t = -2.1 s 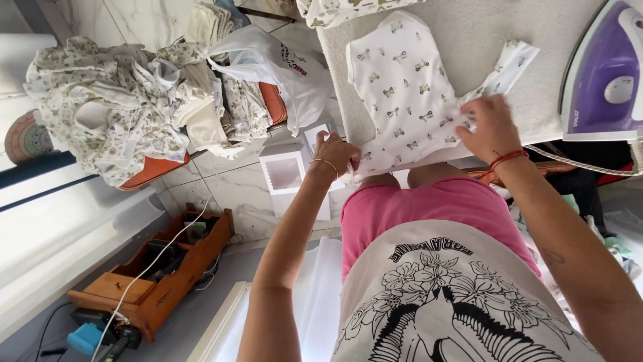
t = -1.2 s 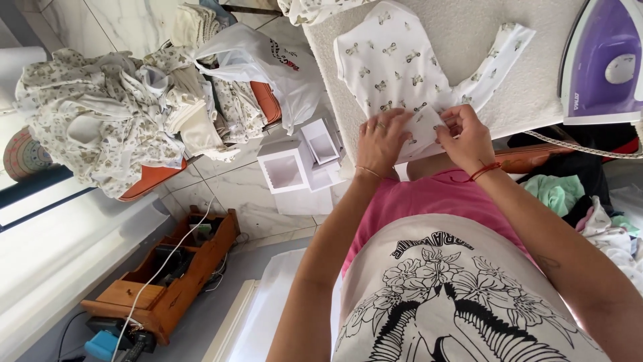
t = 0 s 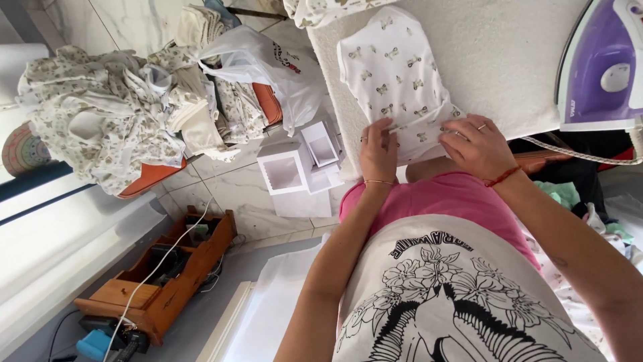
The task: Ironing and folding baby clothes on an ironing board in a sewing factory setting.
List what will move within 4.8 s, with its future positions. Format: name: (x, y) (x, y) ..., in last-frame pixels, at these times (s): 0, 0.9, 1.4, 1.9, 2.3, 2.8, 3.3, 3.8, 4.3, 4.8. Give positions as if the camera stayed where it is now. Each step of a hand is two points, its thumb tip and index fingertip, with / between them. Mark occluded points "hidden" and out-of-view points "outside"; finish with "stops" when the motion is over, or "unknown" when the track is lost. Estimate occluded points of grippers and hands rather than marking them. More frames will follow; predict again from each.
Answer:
white baby bodysuit with small grey print: (398, 88) (398, 96) (402, 97) (407, 111) (412, 112) (408, 106) (418, 127) (421, 132) outside outside
left hand: (396, 136)/(396, 126) (388, 108)/(374, 74) (365, 67)/(347, 51) (352, 111)/(368, 101) (374, 102)/(345, 97) (355, 97)/(348, 93) (378, 128)/(377, 125) (396, 149)/(383, 128) outside (410, 77)/(418, 78)
right hand: (442, 140)/(441, 136) (400, 92)/(397, 47) (392, 45)/(396, 32) (439, 80)/(427, 94) (416, 60)/(419, 50) (430, 61)/(429, 55) (439, 104)/(445, 98) (438, 131)/(435, 102) outside outside

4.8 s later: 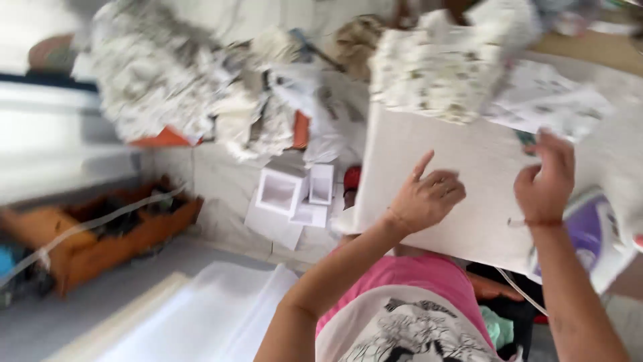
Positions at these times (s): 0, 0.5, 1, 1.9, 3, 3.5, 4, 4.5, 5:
cream baby wrap top with olive animal print: (146, 78) (146, 78) (127, 88) (246, 153) (459, 244) (401, 245) (436, 213) (435, 226) (414, 268)
left hand: (449, 187)/(455, 191) (218, 145)/(209, 136) (114, 90)/(111, 95) (188, 216)/(210, 201) (415, 273)/(424, 231) (399, 266)/(396, 259) (367, 196)/(348, 169) (416, 259)/(409, 251) (356, 288)/(343, 275)
right hand: (532, 169)/(519, 150) (278, 200)/(269, 203) (269, 197)/(262, 197) (249, 184)/(256, 150) (411, 306)/(418, 243) (442, 241)/(446, 235) (499, 256)/(495, 245) (448, 264)/(454, 268) (491, 282)/(482, 271)

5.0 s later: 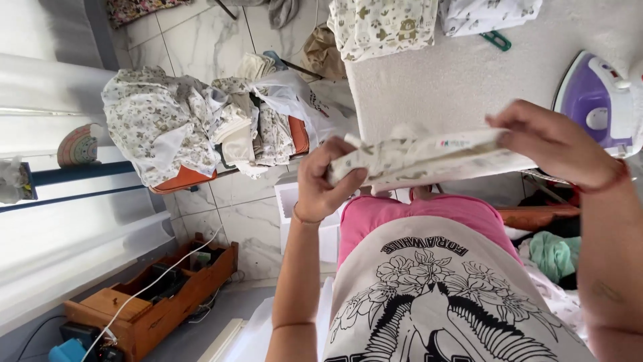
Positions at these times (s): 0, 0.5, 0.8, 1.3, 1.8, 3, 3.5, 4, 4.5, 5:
cream baby wrap top with olive animal print: (422, 159) (433, 99) (434, 104) (439, 117) (438, 116) (430, 118) (448, 129) (452, 96) (451, 106) (436, 120)
left hand: (364, 170)/(350, 166) (368, 97)/(358, 87) (398, 143)/(388, 138) (405, 169)/(398, 171) (391, 138)/(392, 133) (418, 140)/(433, 157) (378, 156)/(373, 168) (392, 125)/(382, 112) (410, 152)/(411, 149) (401, 178)/(400, 167)
right hand: (498, 139)/(487, 136) (494, 53)/(500, 37) (471, 136)/(484, 123) (481, 156)/(486, 136) (436, 133)/(435, 129) (449, 148)/(460, 158) unknown

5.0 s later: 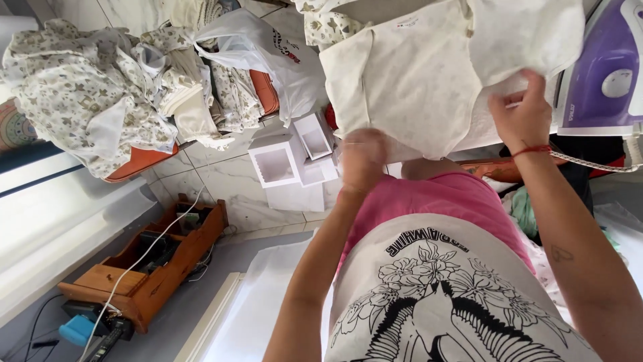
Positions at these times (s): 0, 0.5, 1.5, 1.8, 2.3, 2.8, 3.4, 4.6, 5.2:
cream baby wrap top with olive animal print: (422, 85) (419, 90) (394, 71) (391, 78) (378, 87) (415, 64) (459, 65) (422, 85) (435, 80)
purple and white steam iron: (607, 72) (608, 64) (415, 38) (415, 53) (386, 44) (421, 111) (473, 109) (575, 130) (623, 89)
left hand: (380, 159)/(379, 146) (443, 163)/(438, 144) (357, 36)/(340, 23) (327, 103)/(316, 101) (333, 112)/(326, 109) (475, 107)/(491, 100) (411, 47)/(418, 38) (389, 145)/(385, 141) (422, 101)/(417, 102)
right hand: (498, 97)/(520, 75) (617, 74)/(629, 75) (422, 88)/(445, 51) (423, 101)/(443, 68) (392, 73)/(408, 29) (396, 147)/(404, 131) (434, 134)/(436, 98) (568, 144)/(605, 107) (502, 65)/(497, 66)

